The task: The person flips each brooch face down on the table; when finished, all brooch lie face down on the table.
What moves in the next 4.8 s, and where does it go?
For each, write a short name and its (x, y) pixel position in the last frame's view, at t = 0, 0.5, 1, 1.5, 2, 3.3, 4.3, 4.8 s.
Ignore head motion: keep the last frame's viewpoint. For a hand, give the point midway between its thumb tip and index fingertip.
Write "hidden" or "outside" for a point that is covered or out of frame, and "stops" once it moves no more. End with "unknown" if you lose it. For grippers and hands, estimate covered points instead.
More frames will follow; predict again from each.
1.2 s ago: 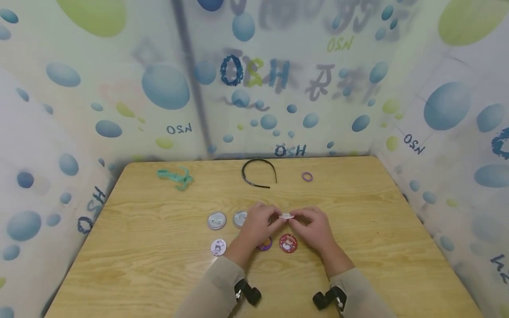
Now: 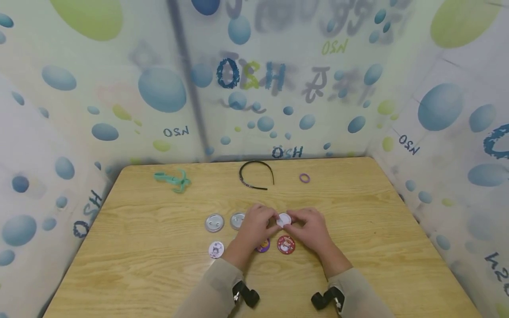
left hand: (275, 224) (276, 224) (276, 220) (263, 223) (231, 232) (205, 251) stops
right hand: (282, 219) (281, 221) (282, 218) (273, 220) (242, 234) (210, 251) (210, 246) (210, 246)

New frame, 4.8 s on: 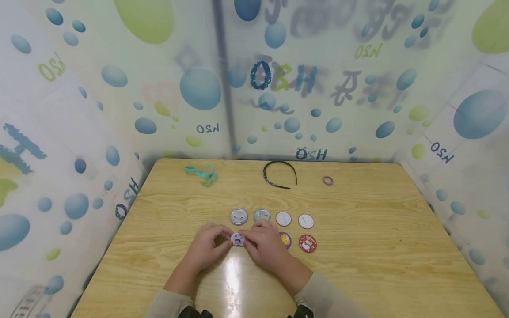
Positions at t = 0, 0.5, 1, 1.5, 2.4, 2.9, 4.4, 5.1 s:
left hand: (228, 239) (227, 240) (228, 241) (231, 244) (231, 245) (232, 243) (255, 239) (255, 239)
right hand: (236, 237) (236, 238) (235, 239) (236, 242) (236, 245) (239, 243) (261, 239) (260, 240)

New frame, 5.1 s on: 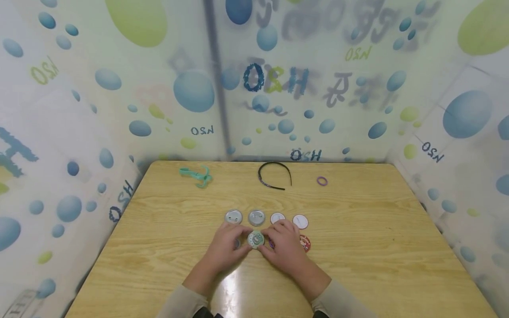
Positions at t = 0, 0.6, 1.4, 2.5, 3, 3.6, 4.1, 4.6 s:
left hand: (249, 240) (249, 239) (245, 240) (246, 241) (248, 247) (247, 248) (252, 246) (270, 240)
right hand: (254, 240) (255, 240) (255, 238) (256, 239) (254, 248) (254, 248) (262, 241) (279, 239)

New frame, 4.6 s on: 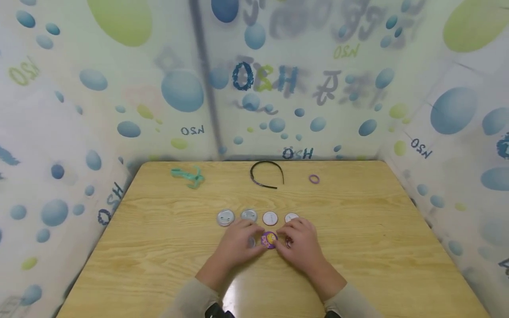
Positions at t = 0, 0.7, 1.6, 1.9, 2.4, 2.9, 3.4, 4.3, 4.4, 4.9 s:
left hand: (262, 240) (263, 240) (261, 239) (261, 238) (263, 243) (262, 244) (261, 245) (276, 240) (280, 240) (282, 242)
right hand: (271, 238) (268, 241) (269, 238) (269, 238) (273, 240) (268, 246) (269, 246) (290, 238) (292, 238) (290, 242)

